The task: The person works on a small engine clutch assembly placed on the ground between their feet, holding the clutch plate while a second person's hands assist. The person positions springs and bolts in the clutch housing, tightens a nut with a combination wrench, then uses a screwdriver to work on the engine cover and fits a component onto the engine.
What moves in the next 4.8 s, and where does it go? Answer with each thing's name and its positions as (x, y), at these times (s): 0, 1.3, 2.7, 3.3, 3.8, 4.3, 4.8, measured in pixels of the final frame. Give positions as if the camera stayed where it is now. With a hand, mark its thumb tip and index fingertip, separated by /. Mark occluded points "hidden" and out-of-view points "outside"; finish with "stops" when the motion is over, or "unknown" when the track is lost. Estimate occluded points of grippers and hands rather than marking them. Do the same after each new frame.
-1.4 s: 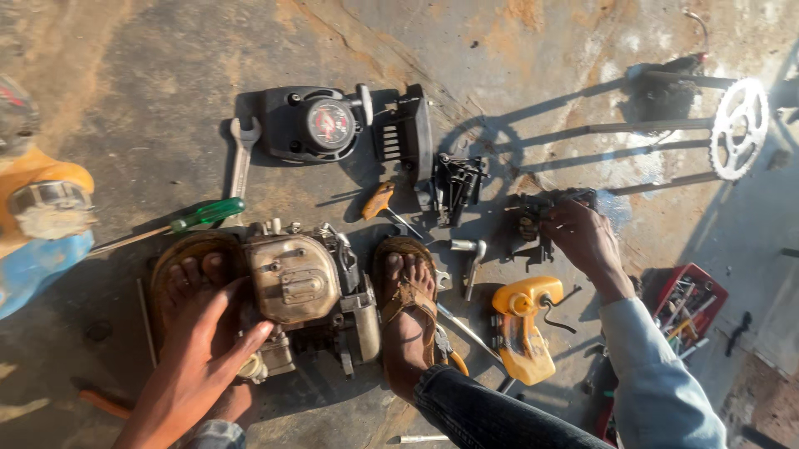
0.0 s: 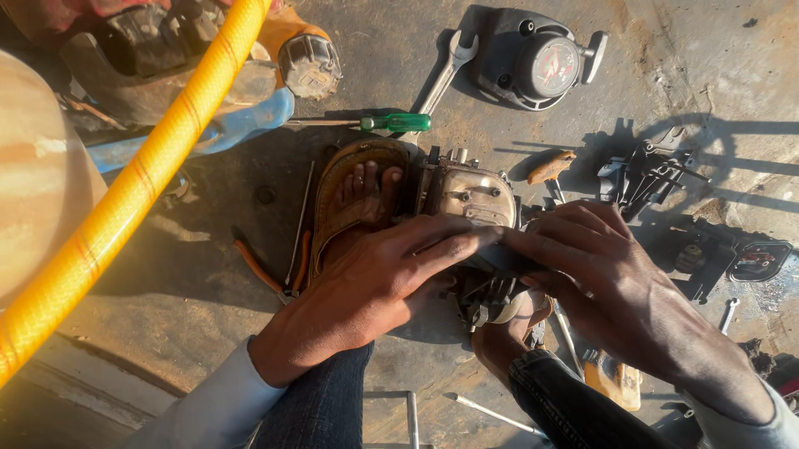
dark plastic engine shroud: (497, 256) (476, 253) (481, 258) stops
orange T-handle driver: (551, 168) (551, 168) (550, 177) (605, 278) (598, 272) (558, 318) (565, 326)
left hand: (417, 277)/(495, 225) (427, 291)/(456, 230) (441, 288)/(463, 233) stops
right hand: (534, 279)/(508, 224) (577, 260)/(580, 234) (548, 184)/(548, 145) (594, 283)/(651, 260) (587, 282)/(632, 260) (523, 348)/(517, 299) (575, 356)/(560, 279)

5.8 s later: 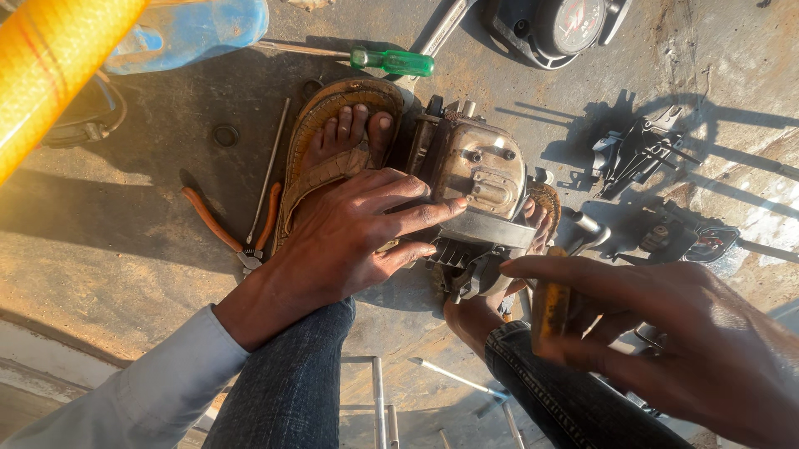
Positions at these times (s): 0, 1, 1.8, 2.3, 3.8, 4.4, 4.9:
dark plastic engine shroud: (479, 228) (479, 224) (482, 226) (483, 228) (463, 213) stops
orange T-handle driver: (551, 303) (569, 298) (562, 317) (565, 305) (501, 267) (490, 285) (508, 251)
left hand: (431, 259)/(462, 203) (436, 255)/(471, 200) (432, 258)/(473, 196) (432, 257)/(475, 198) (429, 251)/(457, 176) stops
right hand: (542, 325)/(521, 248) (522, 313)/(503, 255) (559, 318)/(557, 274) (545, 321)/(515, 267) (512, 291)/(496, 238) (520, 337)/(425, 282) (507, 300)/(479, 235)

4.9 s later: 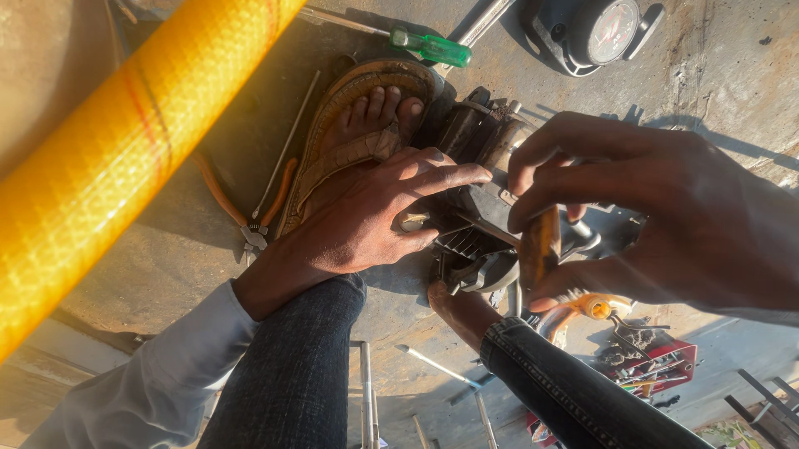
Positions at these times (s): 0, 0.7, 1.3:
orange T-handle driver: (539, 249) (516, 235) (510, 245)
left hand: (445, 242)/(486, 170) (447, 219)/(492, 165) (438, 208)/(487, 166)
right hand: (535, 296)/(510, 231) (533, 263)/(505, 186) (527, 291)/(487, 223)

